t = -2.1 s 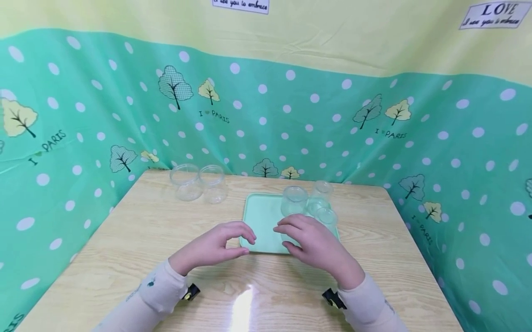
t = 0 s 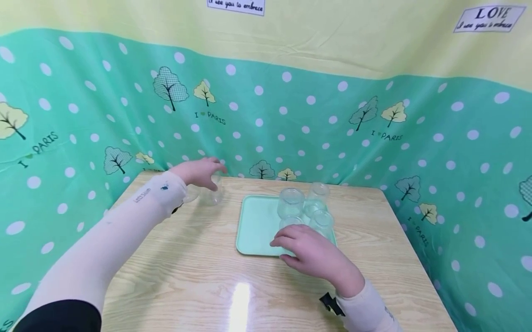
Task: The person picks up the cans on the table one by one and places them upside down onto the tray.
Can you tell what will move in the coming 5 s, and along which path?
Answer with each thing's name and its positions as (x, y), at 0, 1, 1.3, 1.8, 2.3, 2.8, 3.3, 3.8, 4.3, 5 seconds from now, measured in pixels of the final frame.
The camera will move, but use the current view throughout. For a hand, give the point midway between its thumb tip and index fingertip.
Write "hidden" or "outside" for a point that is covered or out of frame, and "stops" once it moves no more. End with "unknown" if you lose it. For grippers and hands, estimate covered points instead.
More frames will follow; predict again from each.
tall clear plastic can: (209, 188) (211, 186) (211, 187) (211, 185) (214, 186) (215, 184) (211, 185) (215, 182) (222, 183) (233, 186)
left hand: (218, 182) (214, 184) (214, 184) (212, 181) (212, 181) (208, 181) (200, 181) (200, 181) (205, 182) (213, 187)
right hand: (273, 254) (272, 259) (272, 259) (273, 258) (273, 257) (276, 254) (276, 252) (277, 243) (279, 235) (284, 220)

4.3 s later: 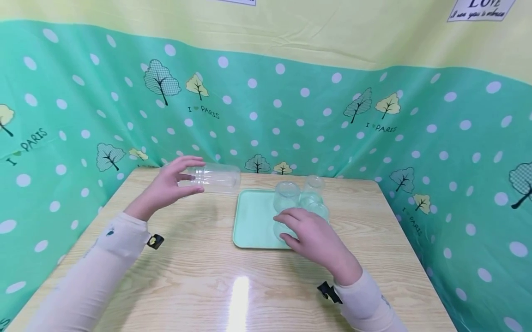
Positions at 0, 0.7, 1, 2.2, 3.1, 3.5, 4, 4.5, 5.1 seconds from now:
tall clear plastic can: (215, 178) (227, 181) (231, 184) (249, 204) (257, 213) stops
left hand: (199, 177) (207, 183) (210, 186) (225, 208) (231, 217) stops
right hand: (274, 229) (279, 214) (282, 209) (279, 213) (274, 222) stops

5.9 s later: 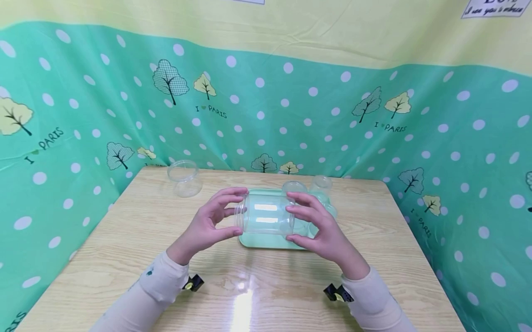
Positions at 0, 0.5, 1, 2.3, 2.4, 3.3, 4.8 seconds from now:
tall clear plastic can: (265, 214) (267, 214) (271, 210) (276, 186) (274, 185) (266, 183) (262, 188)
left hand: (238, 217) (236, 215) (235, 213) (250, 237) (251, 237) (255, 247) (258, 257)
right hand: (284, 227) (287, 227) (292, 222) (293, 194) (291, 192) (270, 182) (258, 185)

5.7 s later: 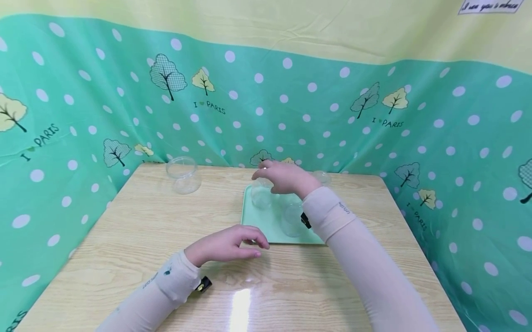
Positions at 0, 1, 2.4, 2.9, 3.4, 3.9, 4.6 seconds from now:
right hand: (260, 186) (259, 186) (253, 184) (253, 184) (251, 183) (248, 182) (242, 195)

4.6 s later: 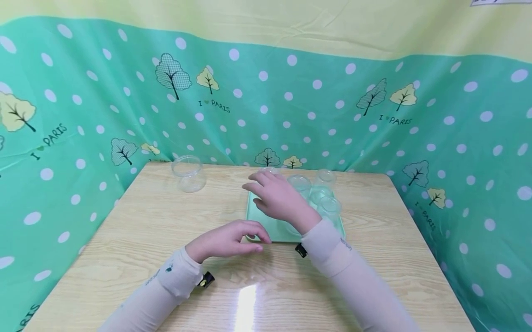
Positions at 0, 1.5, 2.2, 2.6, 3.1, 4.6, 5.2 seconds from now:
left hand: (263, 250) (262, 248) (261, 250) (253, 247) (239, 237) (213, 181) (203, 167)
right hand: (246, 194) (264, 217) (266, 216) (267, 216) (265, 222) (263, 231) (263, 233)

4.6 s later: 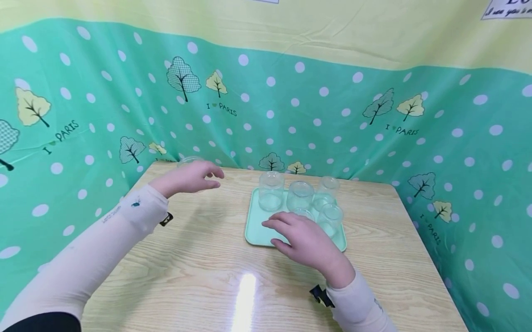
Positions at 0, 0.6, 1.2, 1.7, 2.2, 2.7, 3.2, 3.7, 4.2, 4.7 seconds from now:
wide clear plastic can: (194, 173) (194, 173) (194, 173) (197, 174) (196, 174) (196, 174) (197, 175) (201, 173) (205, 174) (215, 173)
left hand: (217, 182) (208, 168) (201, 168) (199, 168) (198, 170) (198, 171) (198, 171) (197, 167) (199, 167) (207, 170)

